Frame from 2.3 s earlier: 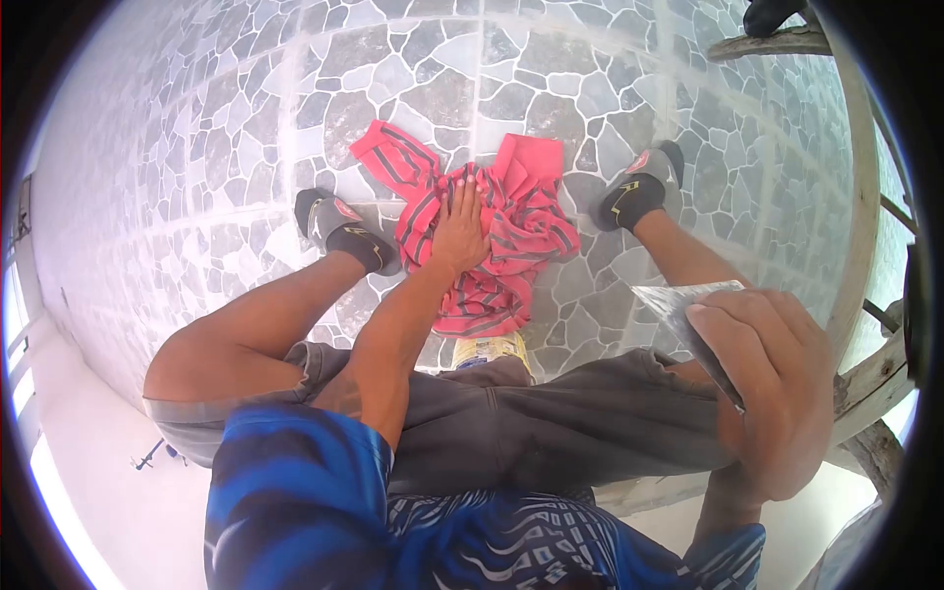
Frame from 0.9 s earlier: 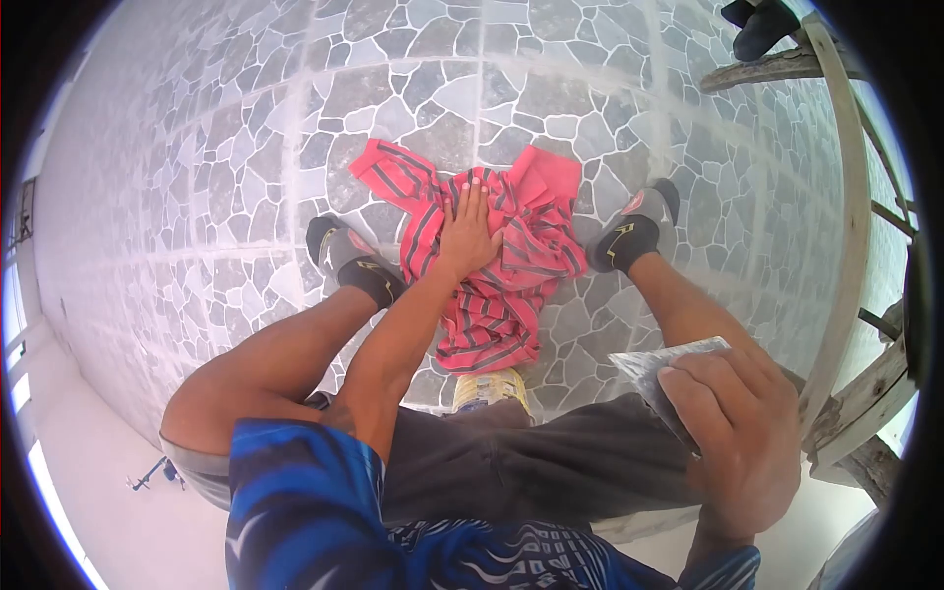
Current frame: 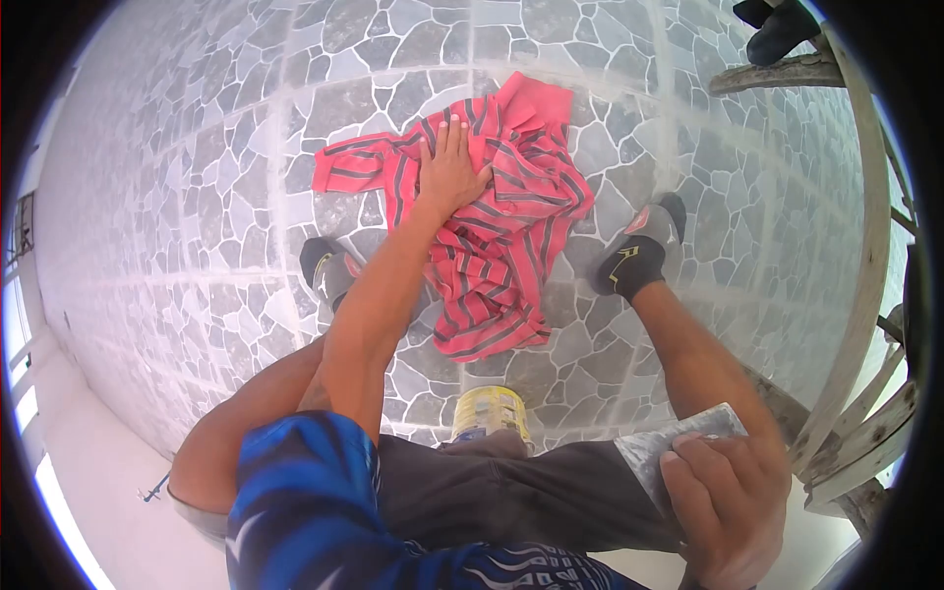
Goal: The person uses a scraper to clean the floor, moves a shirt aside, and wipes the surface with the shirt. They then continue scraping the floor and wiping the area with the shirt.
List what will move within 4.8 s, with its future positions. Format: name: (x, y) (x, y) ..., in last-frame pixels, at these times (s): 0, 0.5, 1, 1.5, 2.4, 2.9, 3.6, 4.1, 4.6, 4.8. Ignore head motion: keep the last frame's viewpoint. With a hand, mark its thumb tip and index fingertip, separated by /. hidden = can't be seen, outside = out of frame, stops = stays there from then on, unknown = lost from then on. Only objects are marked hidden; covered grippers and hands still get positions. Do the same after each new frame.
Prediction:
pink striped shirt: (484, 214) (489, 225) (492, 194) (492, 189) (490, 193) (487, 213) (488, 316) (486, 291) (490, 226) (491, 315)
metal scraper with black grip: (676, 454) (683, 433) (679, 418) (685, 423) (682, 421) (679, 441) (664, 472) (678, 457) (692, 442) (663, 472)
left hand: (492, 163)/(460, 117) (504, 183)/(479, 138) (513, 136)/(483, 92) (506, 112)/(476, 68) (505, 118)/(477, 71) (504, 158)/(475, 107) (495, 330)/(479, 286) (511, 248)/(482, 203) (510, 192)/(493, 150) (517, 315)/(498, 270)
right hand: (686, 498)/(674, 458) (690, 486)/(676, 442) (686, 467)/(679, 429) (694, 475)/(684, 426) (692, 473)/(679, 431) (683, 492)/(682, 440) (678, 500)/(689, 476) (687, 496)/(691, 462) (697, 490)/(709, 445) (683, 499)/(687, 474)

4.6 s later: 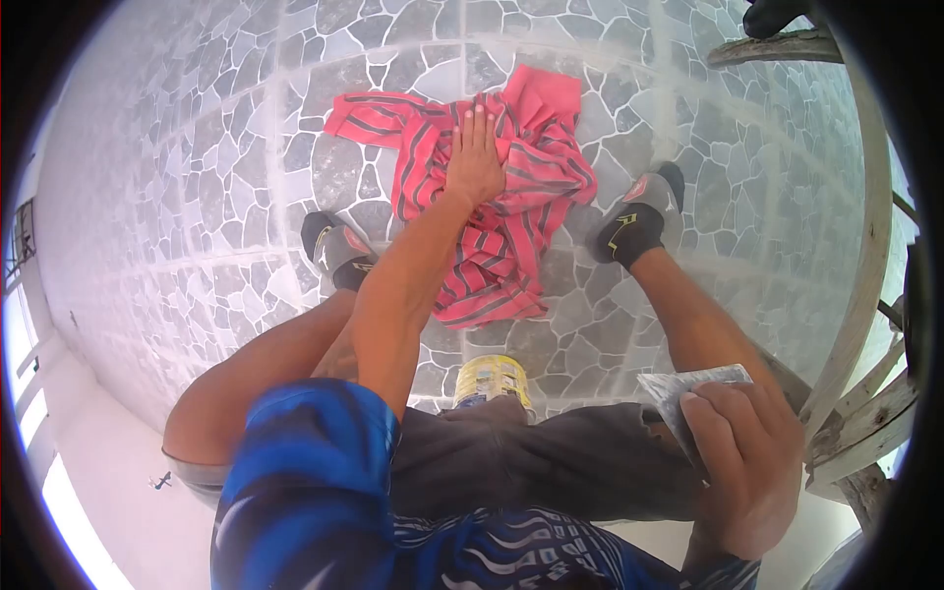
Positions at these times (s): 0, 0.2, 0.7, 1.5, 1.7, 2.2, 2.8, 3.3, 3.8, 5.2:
pink striped shirt: (487, 195) (490, 283) (489, 285) (489, 288) (487, 294) (487, 291) (474, 292) (474, 294) (446, 250) (439, 250)
metal scraper with black grip: (684, 401) (654, 432) (668, 418) (695, 369) (683, 381) (687, 355) (693, 360) (691, 358) hidden hidden
left hand: (506, 161)/(488, 120) (516, 283)/(496, 238) unknown
right hand: (691, 454)/(701, 403) (677, 462)/(679, 433) (677, 442)/(682, 414) (708, 390)/(719, 365) (697, 404)/(709, 378) (713, 377)/(726, 346) (710, 380)/(724, 343) (713, 376)/(723, 344) (709, 394)/(717, 365) (688, 415)/(691, 390)

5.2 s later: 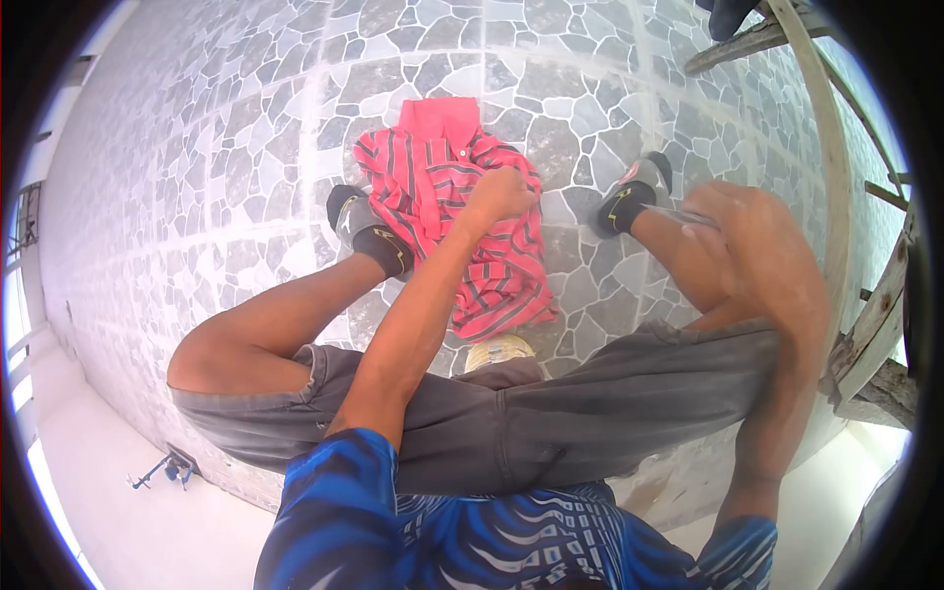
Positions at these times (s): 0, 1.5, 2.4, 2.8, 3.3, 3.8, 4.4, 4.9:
pink striped shirt: (460, 209) (480, 132) (488, 210) (484, 201) (413, 181) (416, 178) (457, 186) (467, 187)
metal scraper with black grip: hidden (683, 235) (763, 159) hidden hidden hidden hidden hidden
left hand: (516, 191)/(508, 191) (499, 126)/(477, 91) (511, 257)/(486, 211) (503, 254)/(485, 207) (481, 245)/(470, 209) (486, 248)/(472, 211) (493, 245)/(477, 208) (492, 242)/(482, 199)
right hand: (704, 238)/(698, 217) (702, 268)/(692, 224) (769, 185)/(769, 166) (705, 151)/(695, 124) (607, 114)/(596, 104) (627, 111)/(612, 100) (723, 159)/(715, 148) (740, 175)/(728, 160)

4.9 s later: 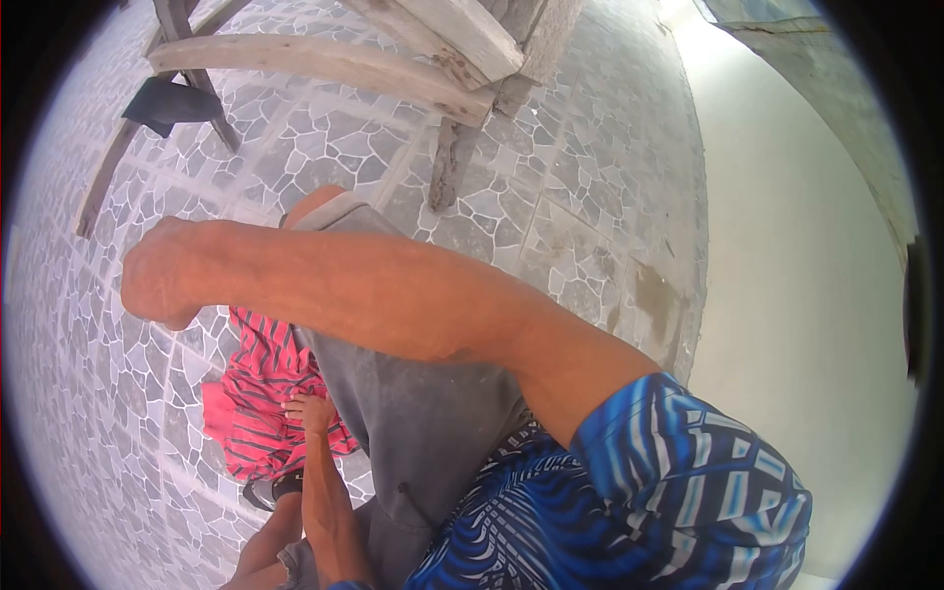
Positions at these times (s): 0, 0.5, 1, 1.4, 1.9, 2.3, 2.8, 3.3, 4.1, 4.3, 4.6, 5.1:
pink striped shirt: (273, 398) (276, 398) (274, 396) (278, 390) (283, 390) (284, 394) (283, 395) (248, 405) (285, 348) (310, 340) (318, 338) (323, 355)
metal scraper with black grip: hidden hidden hidden (149, 318) (152, 295) (169, 231) (172, 224) (277, 182) (253, 239) hidden hidden hidden
left hand: (326, 393)/(287, 390) (331, 395)/(292, 394) (332, 395)/(292, 394) (334, 393)/(292, 395) (333, 389)/(291, 396) (332, 384)/(290, 395) (328, 369)/(288, 374) (271, 396)/(242, 405) (314, 351)/(291, 335) (348, 343)/(335, 316) (337, 386)/(330, 356) (355, 322)/(353, 306)
right hand: (181, 300)/(178, 302) (182, 300)/(180, 300) (183, 305)/(179, 305) (182, 307)/(178, 308) (168, 290)/(161, 276) (174, 246)/(176, 220) (150, 229)/(157, 215) (273, 186)/(275, 168) (294, 228)/(292, 224) (292, 223)/(295, 218) (315, 218)/(310, 215) (304, 228)/(308, 222)

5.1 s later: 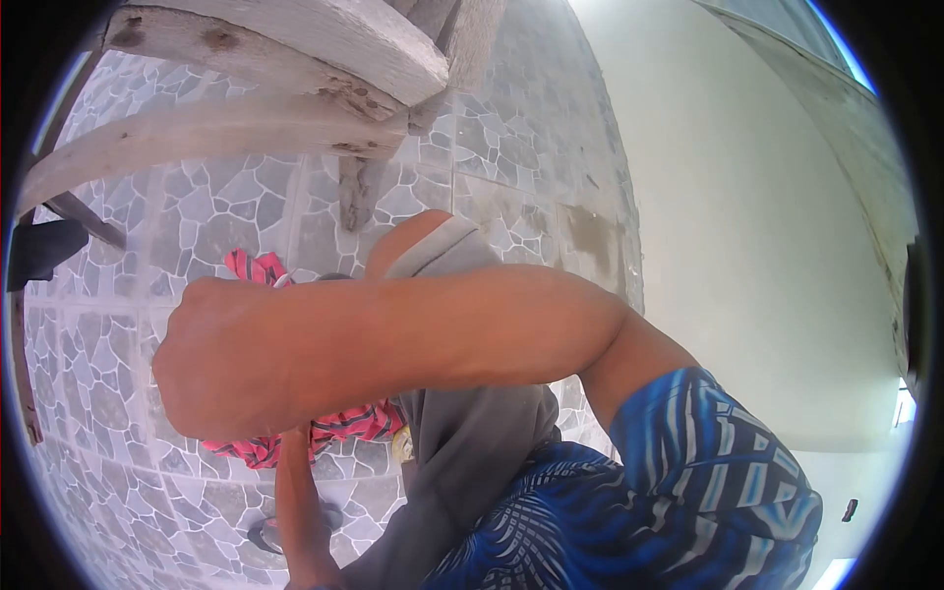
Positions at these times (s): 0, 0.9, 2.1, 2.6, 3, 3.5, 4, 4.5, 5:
pink striped shirt: (302, 431) (275, 369) (219, 473) (219, 464) (218, 461) (219, 461) (213, 461) (215, 462) (198, 457)
metal scraper with black grip: hidden (255, 329) (251, 285) (270, 328) (269, 338) (272, 336) (250, 329) (224, 318) (226, 315)
left hand: (317, 386)/(306, 367) (302, 353)/(281, 338) (236, 456)/(218, 470) (225, 463)/(215, 469) (221, 460)/(212, 466) (219, 458)/(211, 466) (221, 458)/(212, 467) (220, 456)/(211, 467) (193, 458)/(179, 464)
right hand: (243, 393)/(242, 384) (277, 317)/(252, 314) (257, 291)/(254, 273) (283, 327)/(269, 326) (291, 345)/(269, 339) (286, 338)/(267, 333) (266, 333)/(252, 330) (250, 328)/(231, 325) (246, 321)/(228, 317)

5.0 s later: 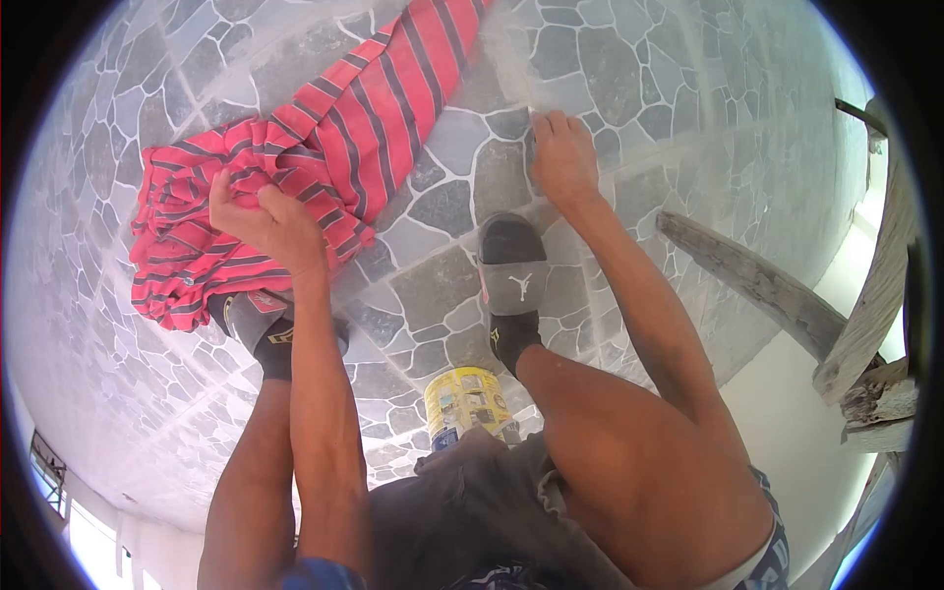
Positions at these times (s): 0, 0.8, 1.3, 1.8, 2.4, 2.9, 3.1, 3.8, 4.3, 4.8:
pink striped shirt: (288, 180) (264, 198) (261, 198) (258, 202) (251, 202) (241, 200) (237, 197) stops
metal scraper with black grip: (534, 115) (583, 145) (539, 138) (532, 136) (506, 83) (495, 70) (483, 99) (468, 62) outside (471, 26)
left hand: (280, 174)/(247, 154) (307, 161)/(287, 134) (305, 161)/(286, 136) (304, 162)/(284, 138) (306, 164)/(284, 138) (305, 163)/(285, 138) (303, 163)/(283, 137) stops
right hand: (540, 151)/(533, 119) (566, 114)/(569, 105) (548, 153)/(544, 134) (537, 163)/(536, 141) (516, 118)/(510, 103) (508, 96)/(502, 84) (500, 102)/(495, 86) (482, 69)/(476, 58) outside (485, 29)/(473, 19)

